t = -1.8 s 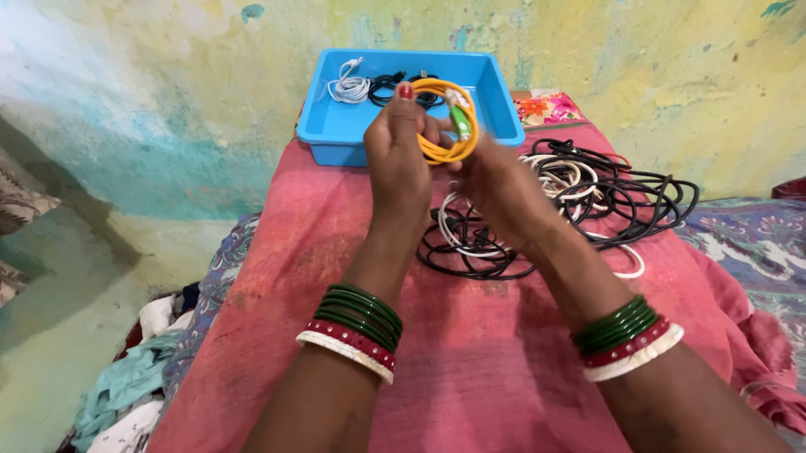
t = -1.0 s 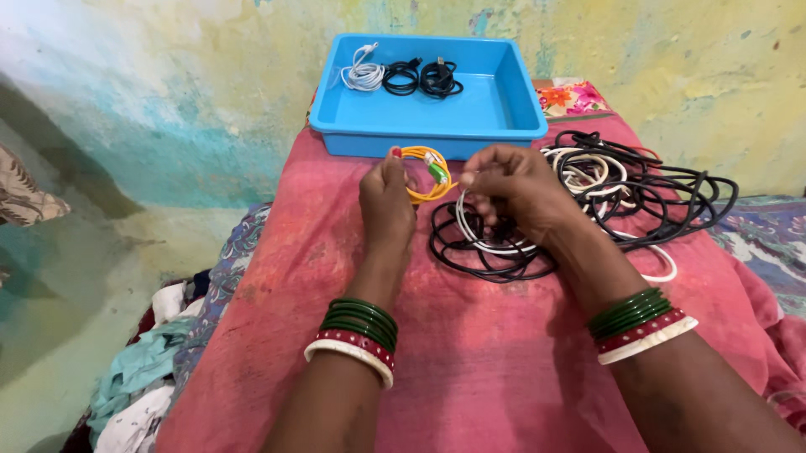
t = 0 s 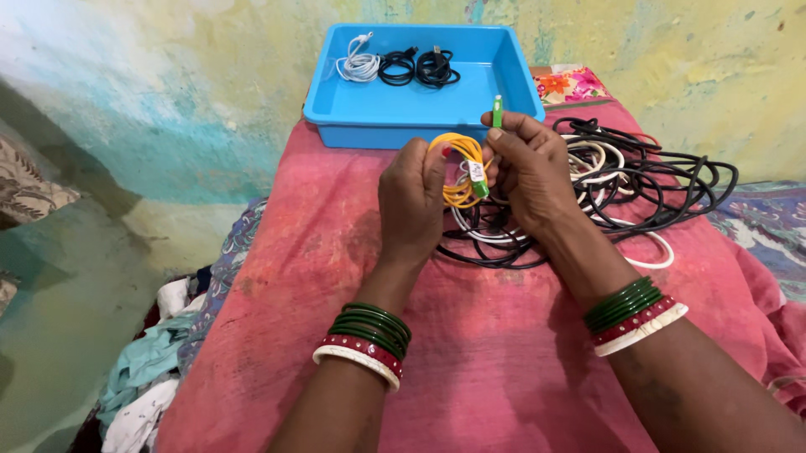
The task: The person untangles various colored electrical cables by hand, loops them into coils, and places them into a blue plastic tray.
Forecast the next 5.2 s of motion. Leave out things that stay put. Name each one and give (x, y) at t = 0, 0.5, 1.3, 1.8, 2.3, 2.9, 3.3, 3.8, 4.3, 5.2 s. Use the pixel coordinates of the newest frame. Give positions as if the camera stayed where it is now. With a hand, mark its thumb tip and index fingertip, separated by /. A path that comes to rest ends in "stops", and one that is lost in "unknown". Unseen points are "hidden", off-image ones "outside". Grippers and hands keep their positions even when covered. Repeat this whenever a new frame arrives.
left hand: (440, 146)/(428, 167) (452, 130)/(440, 152) (427, 138)/(420, 163) (436, 150)/(428, 167) (448, 147)/(433, 174) (444, 144)/(426, 170) (462, 150)/(442, 167) (458, 146)/(438, 166) (461, 150)/(438, 171) (465, 154)/(438, 160)
right hand: (494, 129)/(487, 118) (477, 148)/(471, 144) (462, 175)/(451, 182) (460, 171)/(453, 141) (454, 161)/(469, 149) (522, 121)/(539, 116) (511, 124)/(523, 115) (483, 141)/(473, 161) (468, 173)/(465, 164) (472, 166)/(476, 170)

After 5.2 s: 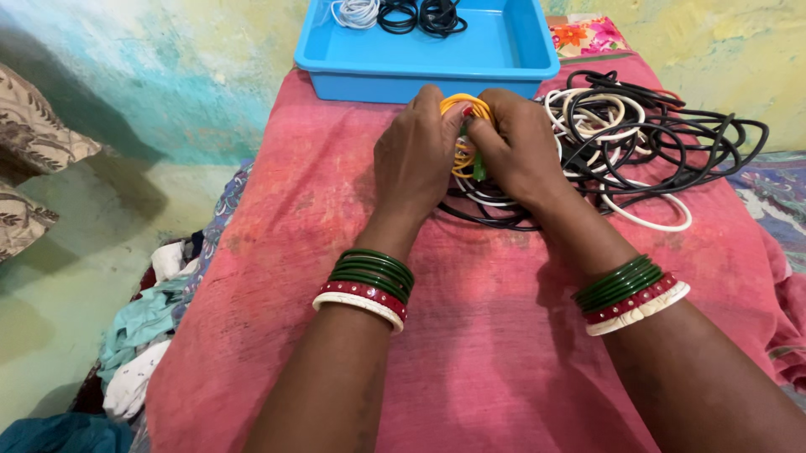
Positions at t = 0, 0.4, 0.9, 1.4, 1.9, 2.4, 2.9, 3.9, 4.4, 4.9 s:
yellow cable with green connectors: (463, 133) (466, 134) (468, 134) (468, 130) (466, 128) (463, 118) (457, 106) (468, 95) (456, 97) (454, 110)
left hand: (466, 104)/(437, 112) (466, 105)/(437, 118) (464, 110)/(440, 122) (460, 111)/(440, 122) (455, 114)/(457, 128) (448, 108)/(431, 122) (443, 94)/(426, 95) (457, 74)/(464, 89) (437, 81)/(457, 96) (440, 98)/(441, 120)
right hand: (473, 118)/(477, 124) (477, 116)/(482, 127) (475, 115)/(477, 118) (469, 109)/(475, 118) (472, 108)/(467, 115) (466, 104)/(472, 98) (454, 96)/(458, 98) (480, 67)/(482, 101) (474, 62)/(466, 95) (455, 88)/(456, 97)

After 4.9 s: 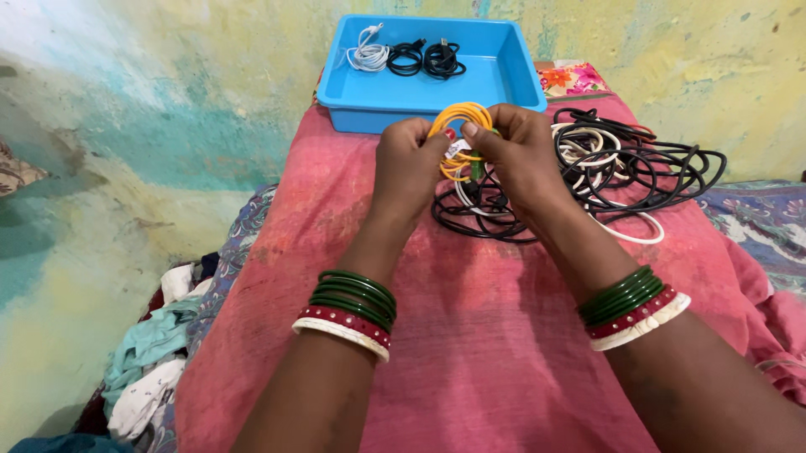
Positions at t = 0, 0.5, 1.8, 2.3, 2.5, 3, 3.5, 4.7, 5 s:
yellow cable with green connectors: (461, 141) (475, 130) (455, 140) (435, 127) (438, 132) (442, 139) (438, 131) (457, 122) (449, 91)
left hand: (449, 130)/(449, 149) (463, 132)/(449, 139) (439, 133)/(445, 146) (436, 125)/(452, 124) (433, 129)/(431, 130) (437, 125)/(429, 136) (439, 135)/(414, 129) (455, 109)/(452, 113) (443, 78)/(443, 90)
right hand: (462, 122)/(463, 130) (480, 119)/(478, 127) (455, 154)/(471, 90) (441, 136)/(441, 114) (444, 141)/(444, 122) (451, 129)/(457, 120) (443, 147)/(435, 139) (472, 69)/(468, 101) (465, 39)/(464, 74)

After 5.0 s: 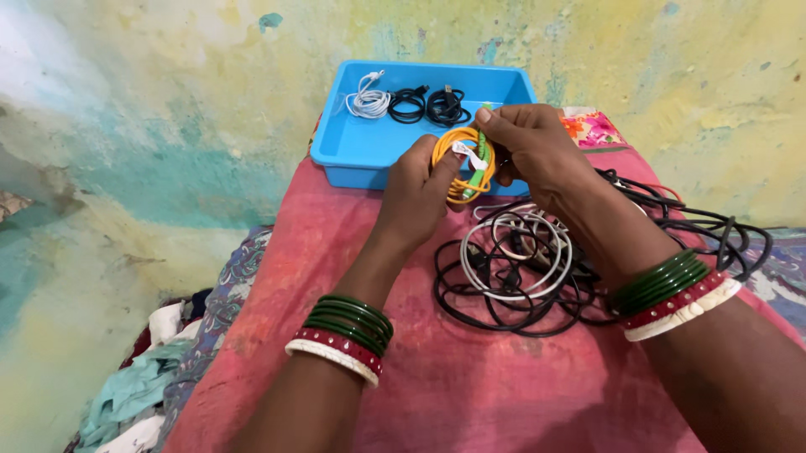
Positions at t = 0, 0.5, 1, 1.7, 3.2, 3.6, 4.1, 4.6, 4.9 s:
yellow cable with green connectors: (463, 165) (483, 122) (500, 97) (493, 102) (480, 118) stops
left hand: (456, 152)/(457, 163) (417, 119)/(415, 121) (418, 95)/(423, 83) (427, 122)/(419, 98) (443, 145)/(442, 106) (442, 146)/(444, 109) (435, 141)/(445, 109) stops
right hand: (482, 109)/(481, 146) (506, 86)/(508, 117) (522, 64)/(523, 94) (506, 73)/(508, 96) (477, 134)/(492, 107) (473, 135)/(478, 103) (485, 131)/(489, 106) (489, 128)/(490, 100) (485, 129)/(494, 99)

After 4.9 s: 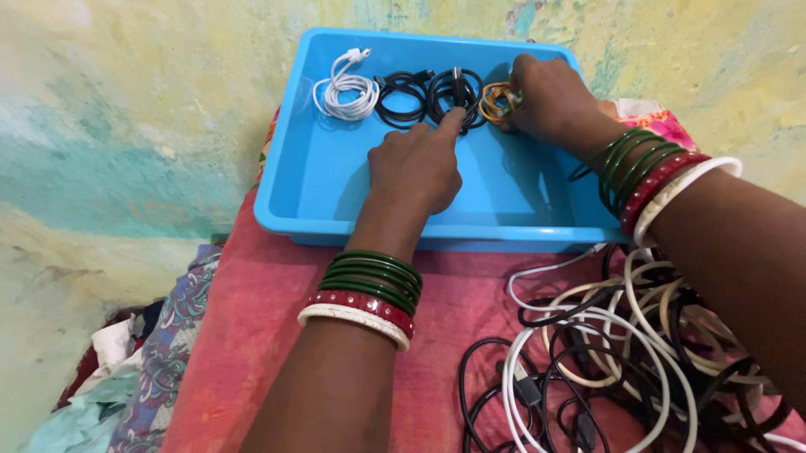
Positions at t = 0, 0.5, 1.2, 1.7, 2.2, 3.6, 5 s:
yellow cable with green connectors: (500, 103) (500, 103) (517, 108) stops
thin black USB cable: hidden hidden hidden hidden (520, 315) (418, 301) (502, 382)
left hand: (440, 160)/(456, 110) (439, 158)/(454, 110) (485, 89)/(477, 90) (540, 234)/(533, 239) (508, 274)/(498, 287) (358, 282)/(365, 280) (499, 336)/(490, 334)
right hand: (505, 128)/(521, 85) (500, 131)/(522, 79) (540, 151)/(549, 123) (542, 248)/(545, 253) (554, 336)/(541, 335) (537, 309)/(557, 335) (515, 381)/(504, 366)

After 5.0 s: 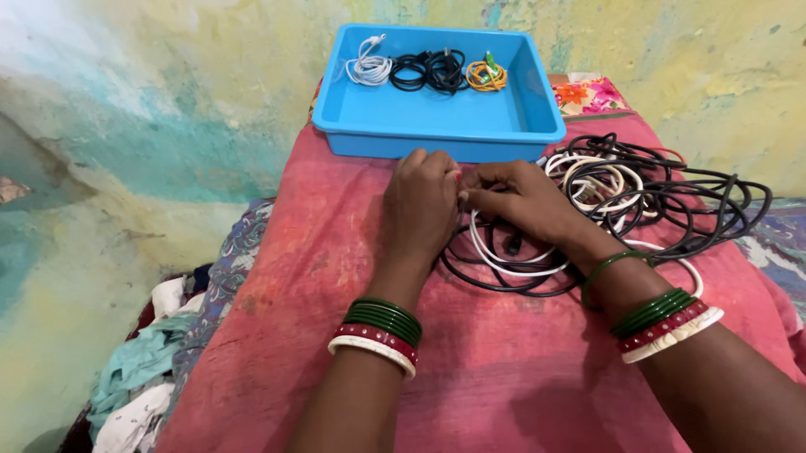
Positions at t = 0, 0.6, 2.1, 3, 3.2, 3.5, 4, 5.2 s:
thin black USB cable: (460, 201) (456, 147) (439, 161) (363, 206) (370, 195) (461, 163) (428, 118) (436, 173)
left hand: (455, 169)/(451, 171) (434, 162)/(443, 156) (434, 145)/(432, 154) (462, 169)/(462, 124) (457, 166)/(456, 149) (452, 155)/(449, 163) (390, 118)/(404, 124) (409, 147)/(414, 141)
right hand: (465, 198)/(463, 202) (485, 142)/(479, 151) (482, 156)/(493, 159) (451, 178)/(455, 171) (461, 174)/(466, 178) (475, 123)/(486, 132) (436, 152)/(466, 161) (503, 146)/(501, 163)

